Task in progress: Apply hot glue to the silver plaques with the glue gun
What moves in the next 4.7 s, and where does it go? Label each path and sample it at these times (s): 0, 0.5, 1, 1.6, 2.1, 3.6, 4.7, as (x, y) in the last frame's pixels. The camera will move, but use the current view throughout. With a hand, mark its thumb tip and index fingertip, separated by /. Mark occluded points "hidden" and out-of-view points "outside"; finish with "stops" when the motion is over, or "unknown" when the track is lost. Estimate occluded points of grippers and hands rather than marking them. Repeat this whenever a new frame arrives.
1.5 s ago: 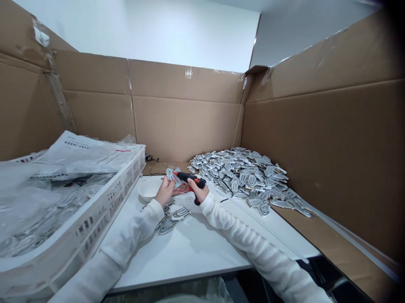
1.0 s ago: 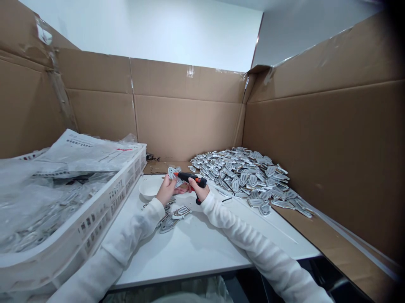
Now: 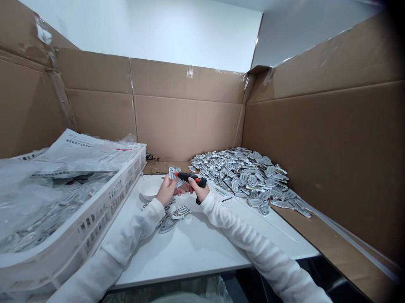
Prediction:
black and orange hot glue gun: (190, 178) (202, 171) (199, 172) (191, 177) stops
right hand: (189, 177)/(189, 190) (199, 168)/(196, 179) (198, 168)/(193, 178) (192, 176)/(189, 191) (192, 175)/(191, 191) (191, 174)/(192, 192) (183, 184)/(185, 183)

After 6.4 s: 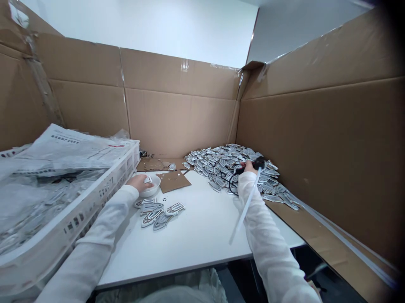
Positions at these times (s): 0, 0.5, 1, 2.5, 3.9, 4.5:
black and orange hot glue gun: hidden (198, 167) (184, 172) (188, 171) (181, 179) (182, 178)
silver plaque: hidden hidden (172, 182) (177, 180) (168, 171) (169, 171)
left hand: (151, 184)/(146, 184) (150, 180)/(148, 181) (177, 179)/(173, 182) (175, 186)/(179, 175) (173, 174)/(165, 173) (173, 175)/(166, 172)

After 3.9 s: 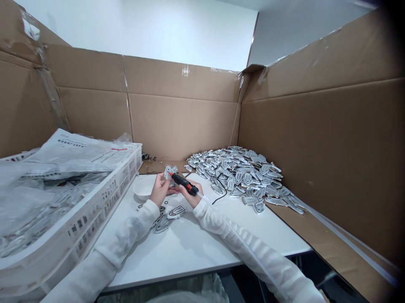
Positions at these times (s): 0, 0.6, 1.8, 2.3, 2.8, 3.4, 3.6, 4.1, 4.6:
black and orange hot glue gun: (183, 182) (184, 181) (184, 182) (192, 175) (194, 174) (183, 183) stops
right hand: (180, 186)/(181, 190) (180, 185)/(182, 190) (180, 184)/(184, 192) (187, 176)/(189, 187) (190, 175)/(188, 182) (181, 186)/(182, 191) stops

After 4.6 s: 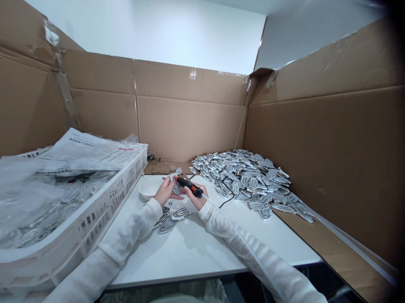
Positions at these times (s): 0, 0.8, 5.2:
black and orange hot glue gun: (188, 185) (188, 185) (212, 154)
right hand: (185, 188)/(186, 193) (185, 187)/(186, 192) (208, 158)/(210, 158)

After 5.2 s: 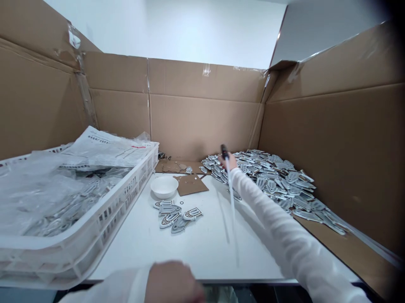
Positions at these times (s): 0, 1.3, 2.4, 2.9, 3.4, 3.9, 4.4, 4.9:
black and orange hot glue gun: (225, 153) (191, 185) (192, 185) (191, 185) (190, 187) (206, 159) (216, 155) (210, 156)
right hand: (221, 158)/(222, 157) (184, 196)/(189, 193) (186, 195)/(191, 193) (185, 195)/(190, 194) (184, 196)/(189, 194) (196, 163)/(200, 164) (208, 156)/(208, 158) (200, 156)/(202, 158)

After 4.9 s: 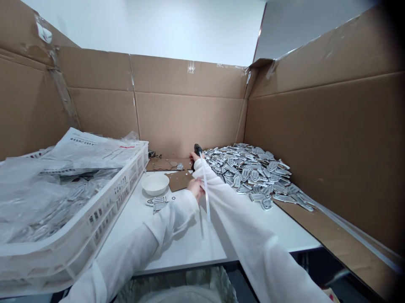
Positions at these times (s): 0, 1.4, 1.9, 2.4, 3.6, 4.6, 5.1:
black and orange hot glue gun: (198, 151) (175, 188) (168, 197) (190, 174) (196, 175) stops
right hand: (189, 152)/(191, 155) (167, 200)/(171, 186) (169, 191)/(166, 191) (184, 179)/(189, 176) (191, 177)/(192, 180) (192, 176)/(189, 175) (192, 177)/(189, 177)

